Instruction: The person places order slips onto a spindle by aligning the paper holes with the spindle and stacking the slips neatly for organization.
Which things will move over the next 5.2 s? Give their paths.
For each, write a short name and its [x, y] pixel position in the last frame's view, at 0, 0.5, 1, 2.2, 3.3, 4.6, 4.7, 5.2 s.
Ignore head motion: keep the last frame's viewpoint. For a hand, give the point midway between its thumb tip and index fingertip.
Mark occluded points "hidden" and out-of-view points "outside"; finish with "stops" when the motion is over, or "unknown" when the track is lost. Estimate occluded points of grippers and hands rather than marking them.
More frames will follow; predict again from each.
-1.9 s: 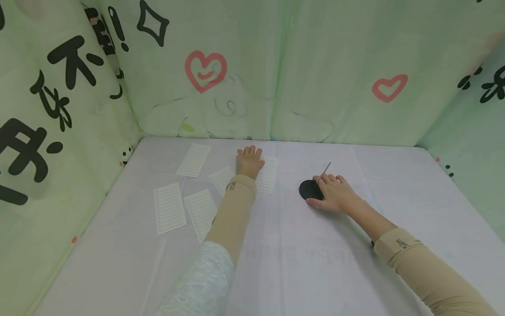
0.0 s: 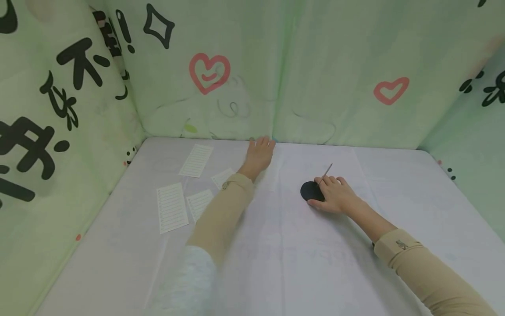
white lined order slip: [271, 171] [278, 164] [283, 172] [302, 192] [311, 183] [309, 176] stops
left hand: [278, 146] [287, 143] [285, 151] [301, 168] [307, 188] [300, 182] stops
right hand: [318, 189] [318, 190] [317, 190] [342, 170] [341, 160] stops

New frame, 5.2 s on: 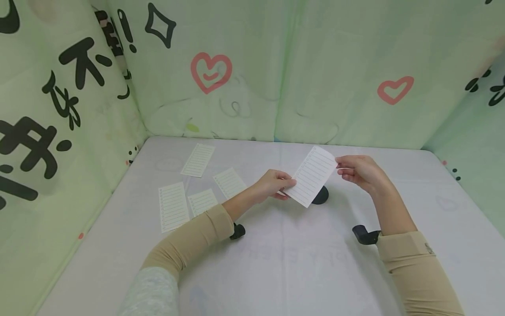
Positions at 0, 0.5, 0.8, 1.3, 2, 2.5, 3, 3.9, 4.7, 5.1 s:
white lined order slip: [312, 176] [310, 180] [305, 187] [302, 195] [299, 201] stops
left hand: [302, 184] [300, 187] [296, 191] [292, 198] [289, 204] [289, 204] [278, 193] [232, 175] stops
right hand: [339, 161] [339, 166] [335, 175] [331, 184] [327, 190] stops

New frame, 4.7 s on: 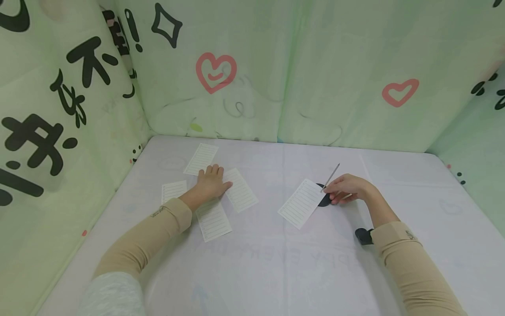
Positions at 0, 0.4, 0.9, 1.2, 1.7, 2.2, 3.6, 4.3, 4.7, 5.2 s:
white lined order slip: [239, 190] [238, 190] [238, 190] [238, 189] [239, 190] [238, 191] [269, 190] [285, 201] [294, 211] [296, 210]
left hand: [234, 175] [234, 175] [236, 176] [237, 174] [239, 174] [238, 171] [267, 169] [284, 177] [294, 185] [298, 189]
right hand: [330, 192] [330, 192] [330, 192] [330, 192] [330, 192] [330, 192] [332, 190] [353, 164] [323, 182] [319, 186]

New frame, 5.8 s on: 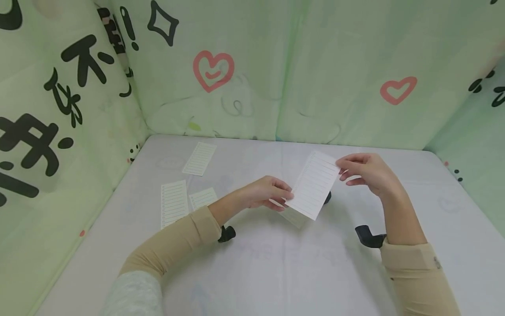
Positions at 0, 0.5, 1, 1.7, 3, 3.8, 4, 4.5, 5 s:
white lined order slip: [313, 184] [315, 178] [316, 177] [317, 179] [313, 186] [304, 196] [303, 198] stops
left hand: [299, 196] [300, 188] [301, 186] [302, 187] [299, 193] [291, 202] [289, 204] stops
right hand: [341, 164] [343, 160] [344, 159] [343, 160] [339, 170] [331, 185] [329, 186] [328, 190] [328, 191]

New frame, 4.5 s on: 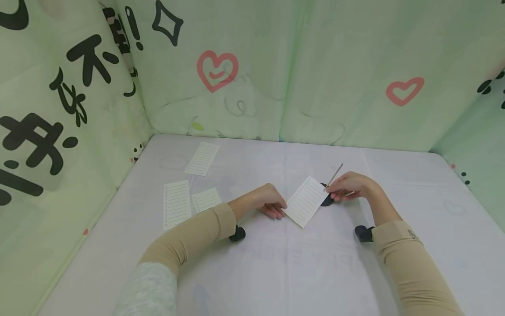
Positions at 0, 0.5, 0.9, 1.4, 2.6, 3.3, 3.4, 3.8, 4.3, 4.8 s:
white lined order slip: [207, 200] [207, 200] [207, 200] [207, 200] [207, 200] [207, 200] [207, 200] [213, 215] stops
left hand: [292, 207] [292, 207] [290, 206] [271, 194] [209, 196] [208, 198] [208, 199] [208, 199] [209, 200] [213, 199]

